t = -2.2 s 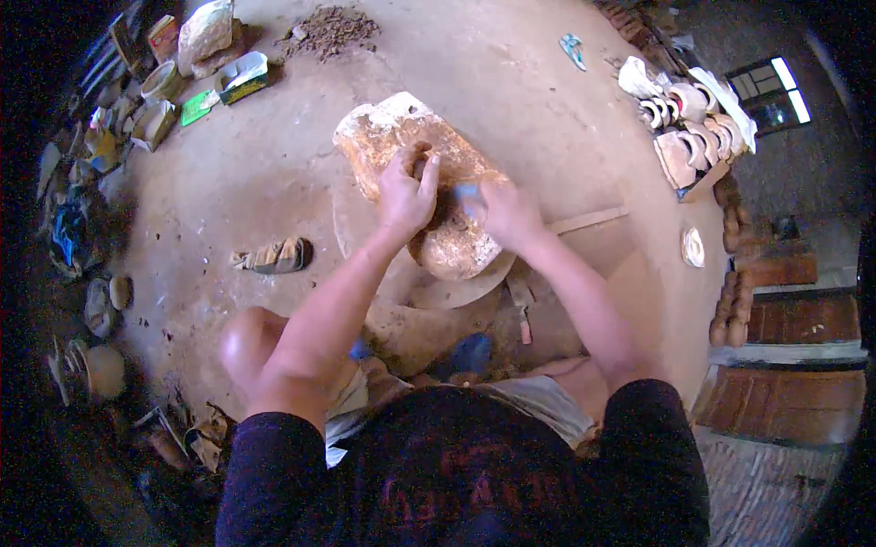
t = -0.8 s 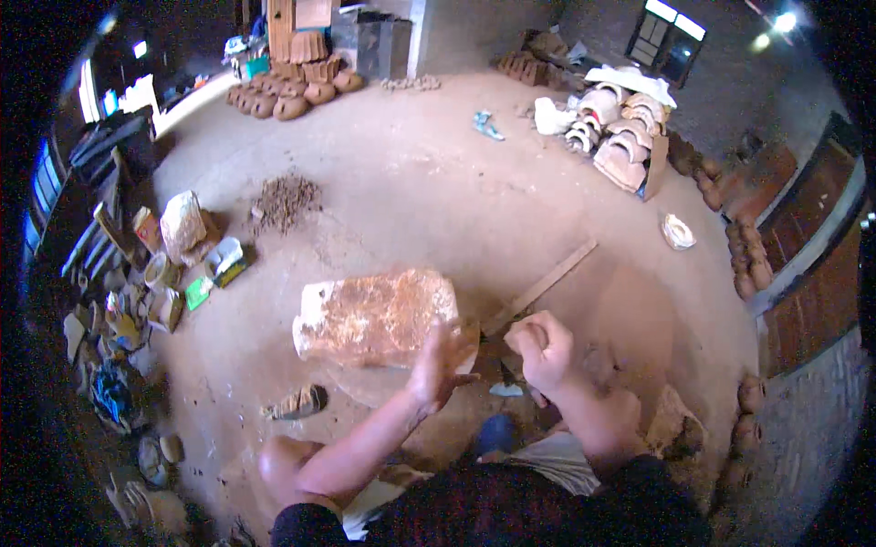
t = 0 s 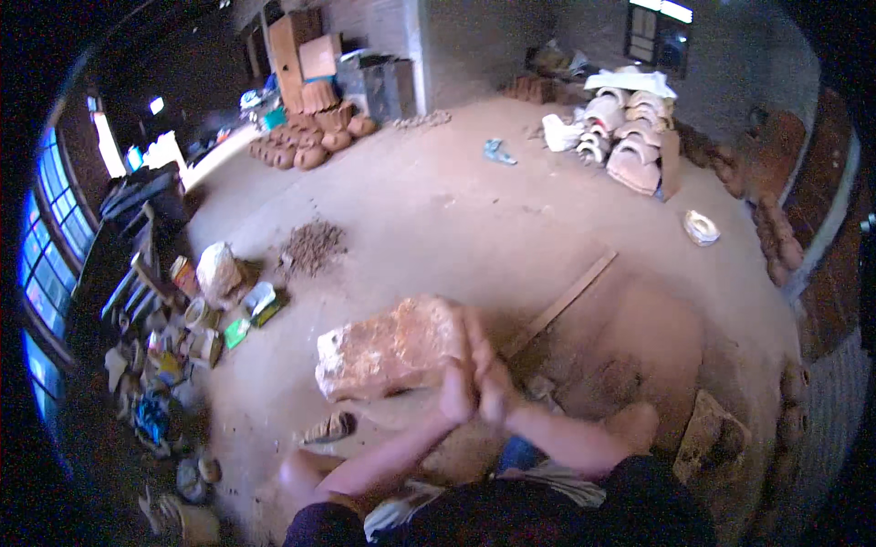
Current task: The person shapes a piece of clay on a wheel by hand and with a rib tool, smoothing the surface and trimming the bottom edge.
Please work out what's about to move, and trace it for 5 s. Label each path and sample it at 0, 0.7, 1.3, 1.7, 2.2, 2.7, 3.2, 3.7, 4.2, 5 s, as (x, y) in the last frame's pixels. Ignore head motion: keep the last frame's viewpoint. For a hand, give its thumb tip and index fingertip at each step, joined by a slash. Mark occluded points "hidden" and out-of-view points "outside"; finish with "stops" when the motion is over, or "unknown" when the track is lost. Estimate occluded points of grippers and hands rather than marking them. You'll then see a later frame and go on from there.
piece of brown clay: (484, 374) (463, 392) (475, 373) (458, 351) (462, 347) (470, 368) (464, 363) (463, 378) (443, 379) (392, 331)
left hand: (444, 356)/(458, 327) (434, 352)/(464, 320) (433, 358)/(454, 316) (426, 313)/(448, 300) (425, 330)/(443, 303) (433, 338)/(451, 313) (401, 336)/(469, 311) (452, 385)/(451, 315) (423, 350)/(416, 320) (389, 343)/(367, 323)
right hand: (498, 353)/(481, 311) (508, 374)/(481, 326) (501, 343)/(483, 309) (537, 303)/(511, 288) (466, 344)/(462, 338) (473, 370)/(476, 366) (496, 329)/(474, 294) (513, 334)/(477, 312) (464, 349)/(437, 323) (424, 291)/(434, 278)

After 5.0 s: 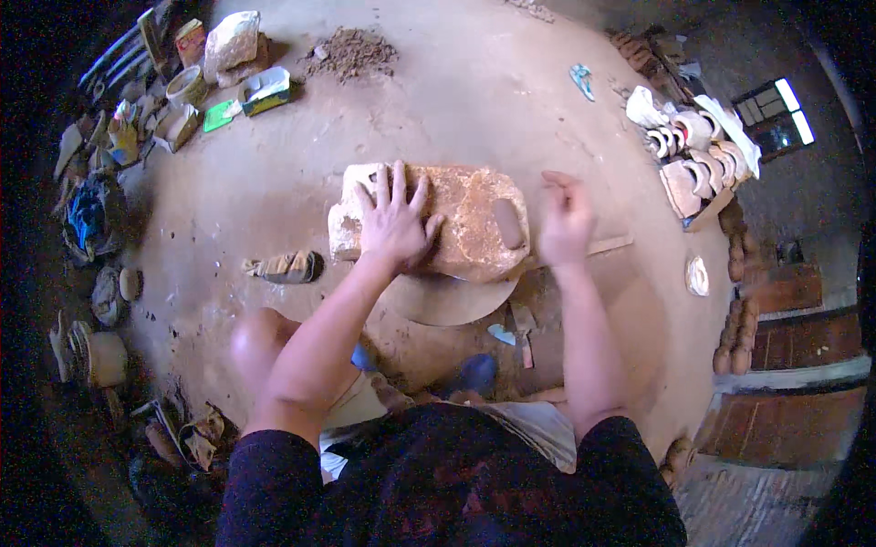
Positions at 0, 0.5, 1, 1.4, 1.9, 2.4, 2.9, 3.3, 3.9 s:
right hand: (542, 189)/(549, 178) (588, 182)/(539, 201) (550, 146)/(512, 174) (545, 172)/(510, 196) (574, 201)/(530, 215) (562, 163)/(520, 187) (490, 222)/(510, 213) (490, 217)/(509, 207) (497, 215)/(506, 209)

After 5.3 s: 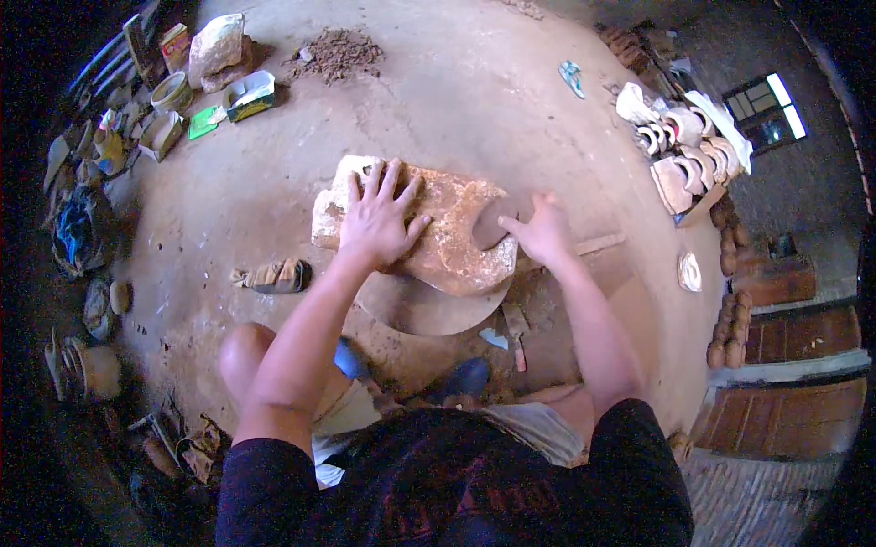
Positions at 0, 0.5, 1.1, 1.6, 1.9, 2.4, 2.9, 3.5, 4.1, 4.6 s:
clay-stained plaster mold: (416, 224) (416, 224) (416, 224) (416, 224) (416, 224) (416, 224) (416, 224) (416, 224) (410, 245) (414, 242)
piece of brown clay: (494, 223) (491, 228) (474, 235) (482, 236) (482, 236) (484, 235) (487, 239) (488, 289) (473, 319) (461, 294)
left hand: (426, 214)/(415, 174) (427, 217)/(416, 177) (426, 212)/(417, 173) (426, 215)/(416, 177) (423, 214)/(414, 175) (423, 216)/(416, 177) (422, 213)/(411, 172) (433, 222)/(483, 216) (430, 255)/(439, 215) (435, 255)/(441, 211)
right hand: (512, 220)/(526, 194) (458, 184)/(479, 144) (431, 199)/(457, 149) (454, 183)/(487, 143) (467, 179)/(497, 147) (487, 209)/(504, 197) (497, 231)/(505, 217) (491, 337)/(509, 289) (471, 319)/(466, 303) (432, 299)/(459, 285)

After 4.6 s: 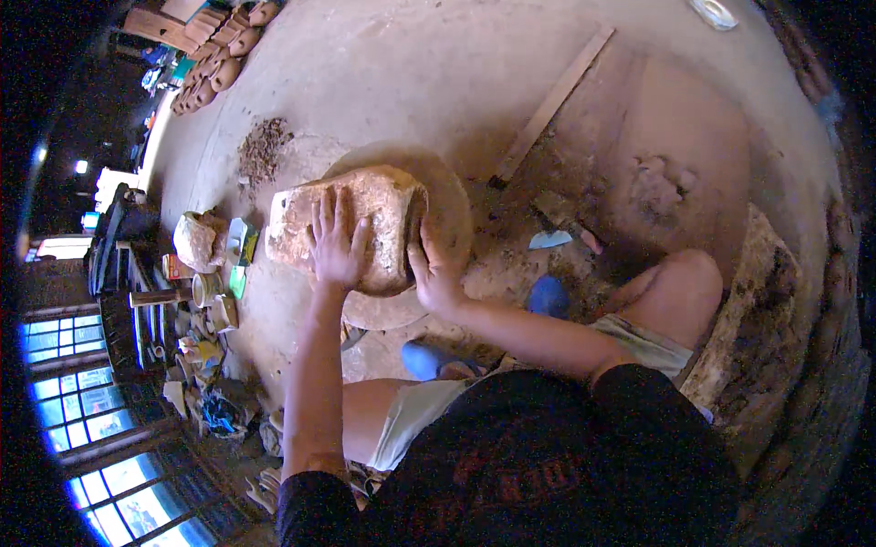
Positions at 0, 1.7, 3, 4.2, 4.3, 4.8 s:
piece of brown clay: (416, 228) (412, 195) (417, 218) (417, 207) (419, 203) (435, 215)
left hand: (369, 221)/(342, 189) (366, 202)/(331, 187) (365, 214)/(342, 182) (361, 213)/(333, 188) (360, 216)/(334, 189) (364, 225)/(343, 185)
right hand: (408, 252)/(422, 218) (425, 247)/(417, 185) (427, 252)/(428, 218) (426, 298)/(437, 244) (419, 309)/(427, 249) (481, 227)/(474, 203)

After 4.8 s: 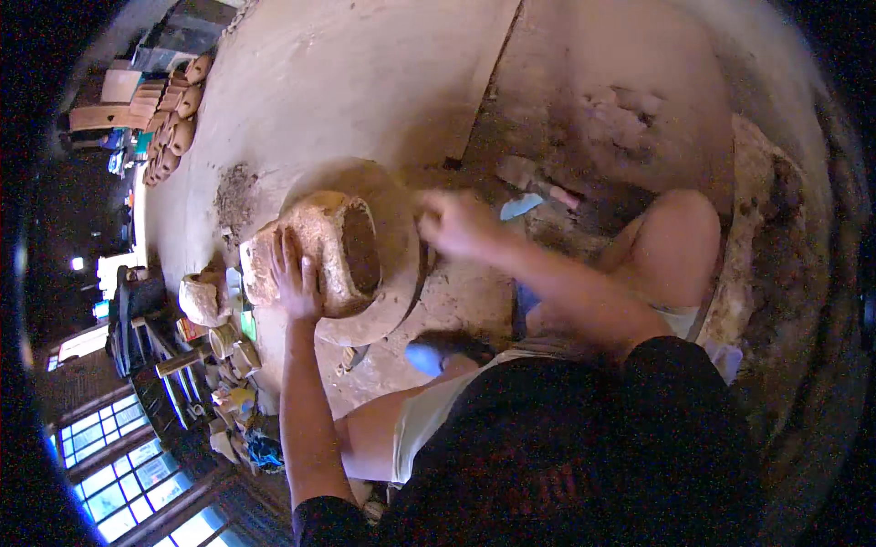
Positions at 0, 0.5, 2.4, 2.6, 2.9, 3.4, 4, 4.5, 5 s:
clay-stained plaster mold: (312, 256) (316, 255) (348, 235) (326, 238) (322, 245) (309, 253) stops
blue rib tool: (520, 206) (507, 217) hidden hidden (769, 295) (457, 158) (369, 185) (374, 200) (368, 230)
left hand: (326, 255)/(297, 224) (368, 287)/(319, 239) (307, 225)/(289, 209) (272, 252)/(252, 229) (340, 236)/(305, 219) (351, 234)/(314, 206) (350, 241)/(312, 212) (349, 247)/(309, 218) (386, 267)/(336, 217)
right hand: (438, 228)/(427, 203) (517, 222)/(516, 217) (717, 333)/(723, 333) (718, 299)/(722, 300) (769, 259)/(770, 261) (473, 146)/(467, 126) (380, 187)/(374, 180) (381, 206)/(372, 200) (377, 230)/(367, 228)

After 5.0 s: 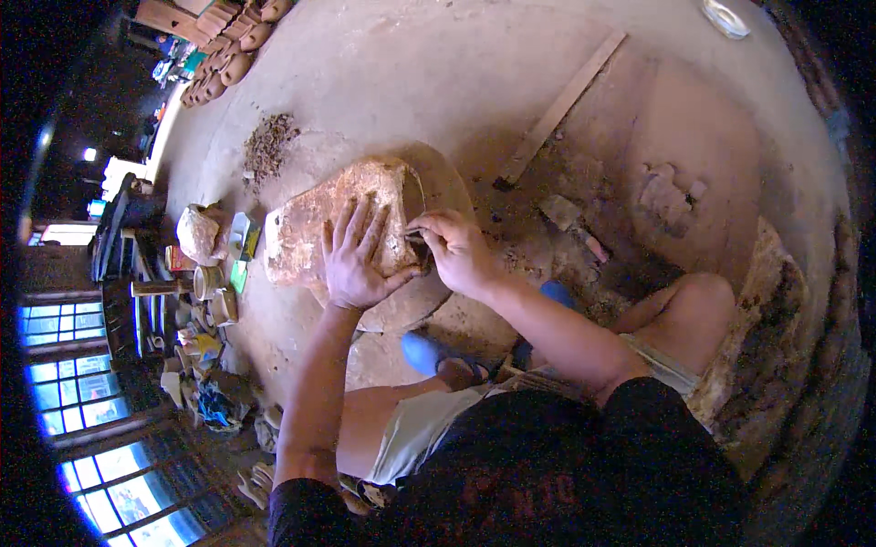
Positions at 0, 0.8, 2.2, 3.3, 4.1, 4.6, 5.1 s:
blue rib tool: (415, 230) (458, 211) (433, 184) (426, 179) (419, 279) (414, 229) (414, 210)
left hand: (419, 272)/(385, 207) (352, 223)/(349, 216) (356, 212)/(345, 201) (346, 229)/(331, 212) (347, 223)/(330, 208) (361, 241)/(353, 229) (367, 224)/(350, 210)
right hand: (424, 233)/(414, 228) (456, 215)/(455, 204) (427, 207)/(421, 195) (427, 192)/(426, 179) (427, 275)/(420, 267) (421, 221)/(416, 208) (417, 208)/(413, 204)

